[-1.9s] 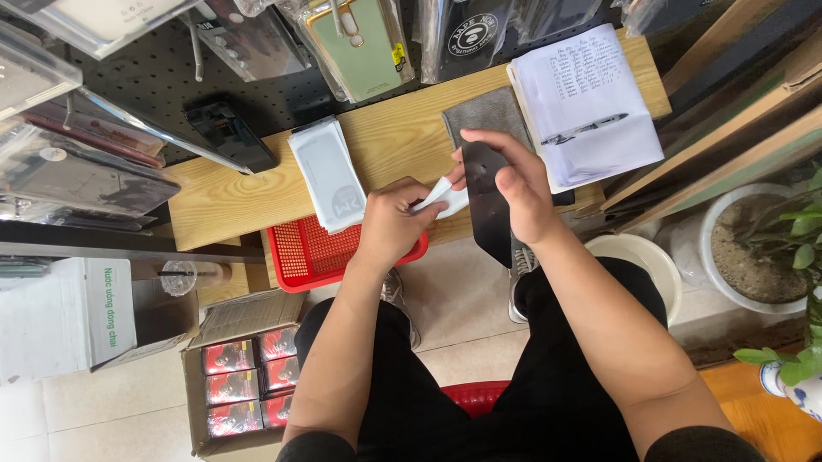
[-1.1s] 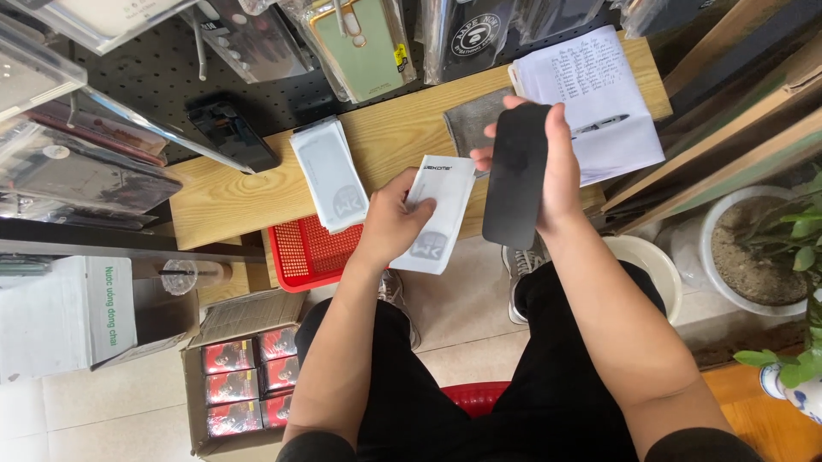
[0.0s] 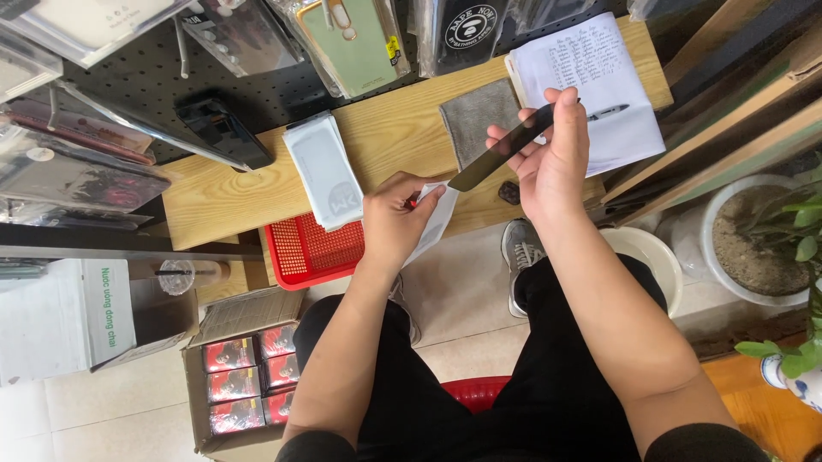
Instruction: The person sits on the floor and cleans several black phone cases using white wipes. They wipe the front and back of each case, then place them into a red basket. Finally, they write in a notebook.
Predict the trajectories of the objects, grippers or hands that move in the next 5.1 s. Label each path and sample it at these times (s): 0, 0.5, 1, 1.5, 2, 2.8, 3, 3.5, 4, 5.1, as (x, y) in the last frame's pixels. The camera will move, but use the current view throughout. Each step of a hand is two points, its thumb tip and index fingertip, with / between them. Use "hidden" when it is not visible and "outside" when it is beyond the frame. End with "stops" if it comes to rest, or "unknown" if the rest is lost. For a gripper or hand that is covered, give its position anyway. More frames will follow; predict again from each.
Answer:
black glass screen protector: (506, 146) (499, 151) (465, 162) hidden hidden hidden hidden hidden hidden hidden
white protective sleeve: (430, 221) (431, 226) (444, 212) (434, 226) (439, 215) (376, 218) (395, 193) (436, 211) (363, 184) (320, 165)
left hand: (440, 189)/(439, 187) (441, 191)/(447, 183) (446, 192)/(446, 191) (431, 174)/(430, 176) (448, 202)/(446, 189) (295, 152)/(323, 162) (371, 161)/(379, 175) (429, 169)/(421, 186) (337, 147)/(344, 159) (349, 175)/(281, 142)
right hand: (574, 94)/(546, 98) (557, 96)/(552, 105) (493, 138)/(501, 99) (441, 203)/(431, 166) (450, 185)/(447, 160) (386, 266)/(396, 281) (392, 232)/(393, 253) (460, 141)/(463, 180) (403, 217)/(403, 227) (400, 228)/(396, 230)

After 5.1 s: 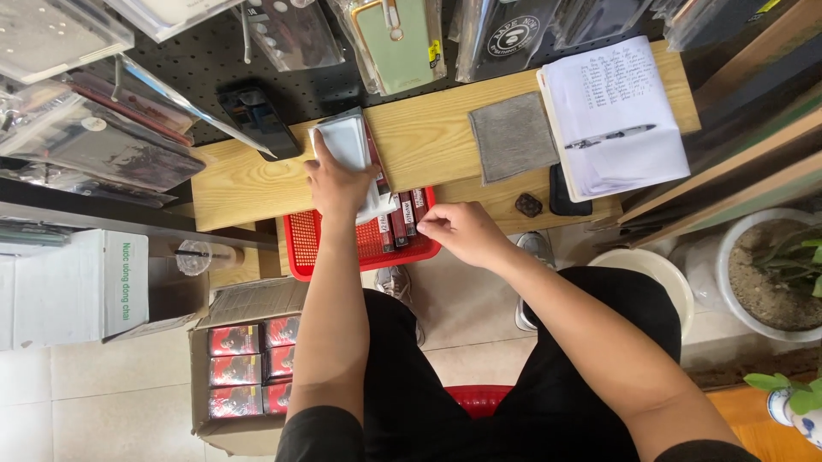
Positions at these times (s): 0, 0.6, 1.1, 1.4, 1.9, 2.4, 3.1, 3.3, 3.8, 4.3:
stack of white sleeves: (353, 167) (388, 157) (439, 139) (434, 144) (435, 144) (409, 181) (385, 195) (389, 198) (383, 196) (392, 189)
left hand: (377, 172)/(314, 134) (406, 164)/(341, 119) (431, 156)/(416, 131) (436, 158)/(405, 122) (436, 160)/(424, 134) (415, 179)/(440, 162) (414, 215)/(421, 170) (425, 210)/(424, 168) (416, 203)/(414, 169) (401, 193)/(405, 169)
right hand: (424, 227)/(420, 229) (412, 193)/(418, 164) (449, 159)/(451, 142) (448, 153)/(452, 130) (450, 158)/(454, 143) (443, 181)/(448, 185) (453, 201)/(461, 196) (456, 198)/(463, 195) (461, 190)/(469, 184) (477, 181)/(479, 182)

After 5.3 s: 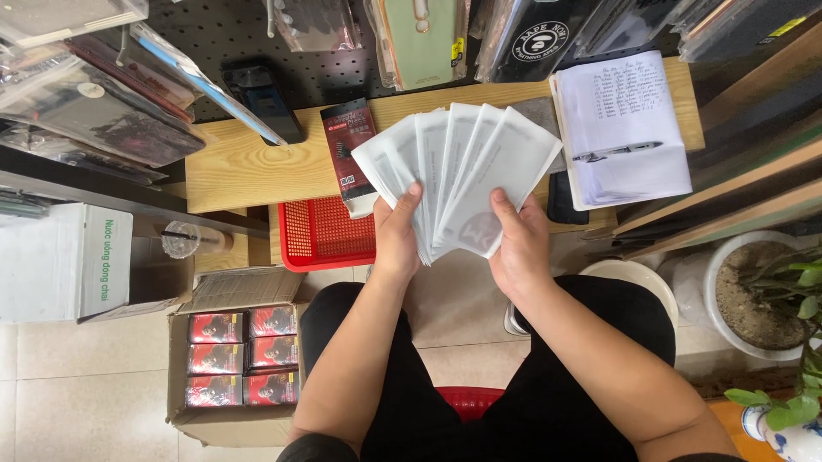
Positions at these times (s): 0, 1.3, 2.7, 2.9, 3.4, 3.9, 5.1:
stack of white sleeves: (456, 177) (463, 170) (463, 165) (461, 166) (466, 164) (484, 145) (447, 140)
left hand: (421, 178)/(420, 159) (404, 176)/(415, 163) (402, 169)/(412, 160) (404, 164)/(413, 158) (405, 164)/(414, 158) (432, 189)/(450, 190) (450, 157)/(435, 126)
right hand: (495, 185)/(497, 180) (507, 178)/(514, 167) (512, 177)/(527, 159) (509, 178)/(519, 163) (513, 175)/(525, 162) (545, 157)/(554, 139) (452, 157)/(461, 140)

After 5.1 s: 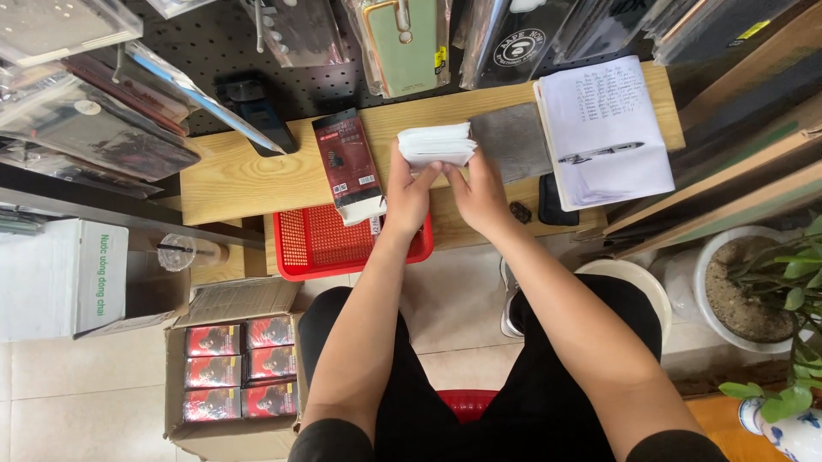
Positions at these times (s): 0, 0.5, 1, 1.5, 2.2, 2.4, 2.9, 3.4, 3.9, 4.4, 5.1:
stack of white sleeves: (435, 145) (435, 150) (402, 159) (424, 175) (403, 241) (419, 231) (431, 208) (448, 215) (494, 189) hidden hidden
red screen protector box: (348, 162) (348, 162) (348, 162) (348, 162) (374, 148) (344, 133) (343, 119) (367, 178) (422, 193) (415, 184) (431, 178)
left hand: (438, 162)/(423, 132) (439, 168)/(416, 132) (449, 162)/(378, 140) (350, 199)/(308, 173) (380, 203)/(346, 171) (366, 198)/(324, 165) (386, 206)/(347, 162) (387, 191)/(388, 182) (449, 205)/(437, 193) (430, 198)/(423, 180) (407, 192)/(432, 183)
right hand: (441, 161)/(449, 145) (438, 168)/(447, 145) (431, 193)/(433, 171) (430, 201)/(438, 195) (428, 248)/(419, 244) (443, 235)/(431, 232) (453, 222)/(445, 208) (449, 209)/(454, 202) (515, 146)/(518, 137) (474, 189)/(465, 169) (447, 222)/(482, 139)

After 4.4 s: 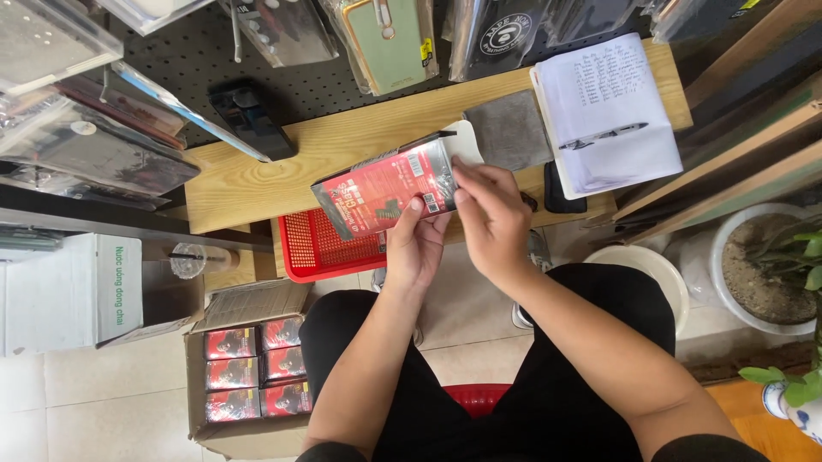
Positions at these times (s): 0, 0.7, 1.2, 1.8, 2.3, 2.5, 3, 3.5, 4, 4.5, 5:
red screen protector box: (388, 187) (399, 181) (389, 185) (393, 188) (390, 188) (407, 206) (398, 193) (392, 144) (372, 146) (376, 155) (382, 142)
open notebook: (606, 115) (606, 115) (606, 115) (606, 115) (606, 115) (606, 115) (606, 115) (606, 115) (578, 105) (611, 129) (499, 193)
ballpoint pen: (602, 135) (602, 135) (602, 135) (602, 135) (602, 135) (602, 135) (602, 135) (593, 138) (624, 155) (677, 194) (602, 301)
left hand: (422, 196)/(414, 178) (398, 191)/(424, 181) (416, 197)/(412, 179) (427, 195)/(408, 178) (440, 197)/(407, 169) (445, 211)/(426, 178) (458, 195)/(446, 181) (381, 183)/(367, 157) (385, 188)/(382, 161) (411, 203)/(388, 178) (492, 234)/(472, 211)
right hand: (464, 185)/(454, 165) (438, 220)/(467, 134) (461, 213)/(461, 138) (466, 185)/(472, 165) (461, 188)/(484, 147) (460, 196)/(485, 141) (450, 190)/(460, 181) (591, 151)/(581, 128) (588, 151)/(609, 168) (632, 178)/(646, 180) (572, 265)/(570, 294)

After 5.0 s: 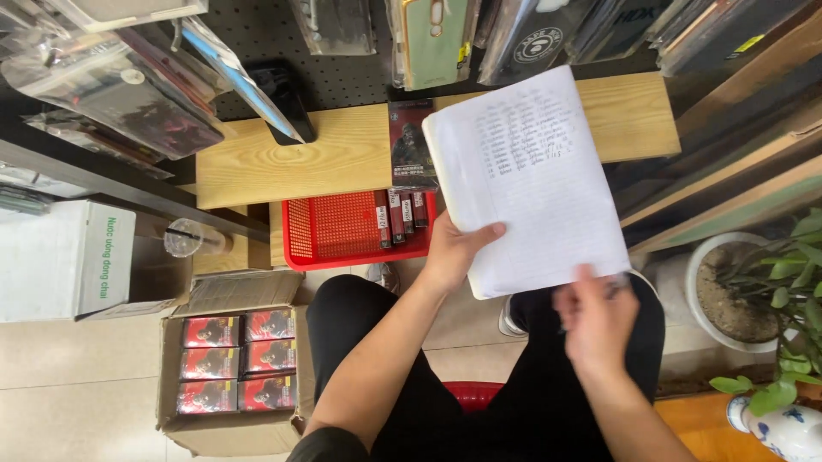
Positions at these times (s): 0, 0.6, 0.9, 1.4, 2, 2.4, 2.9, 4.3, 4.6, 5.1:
open notebook: (527, 182) (534, 116) (535, 96) stops
ballpoint pen: (608, 291) (612, 167) (569, 164) (558, 207) (561, 206) (557, 205) (569, 203) stops
left hand: (514, 222)/(494, 201) (488, 213)/(488, 181) (500, 213)/(497, 197) (488, 221)/(490, 204) stops
right hand: (581, 259)/(577, 285) (654, 131)/(595, 157) (571, 167)/(528, 148) (509, 186)/(514, 196) (517, 180)/(518, 194) (513, 179)/(515, 192) (522, 177)/(526, 194) (520, 176)/(522, 193) (523, 174)/(528, 197) (527, 172)/(534, 198)

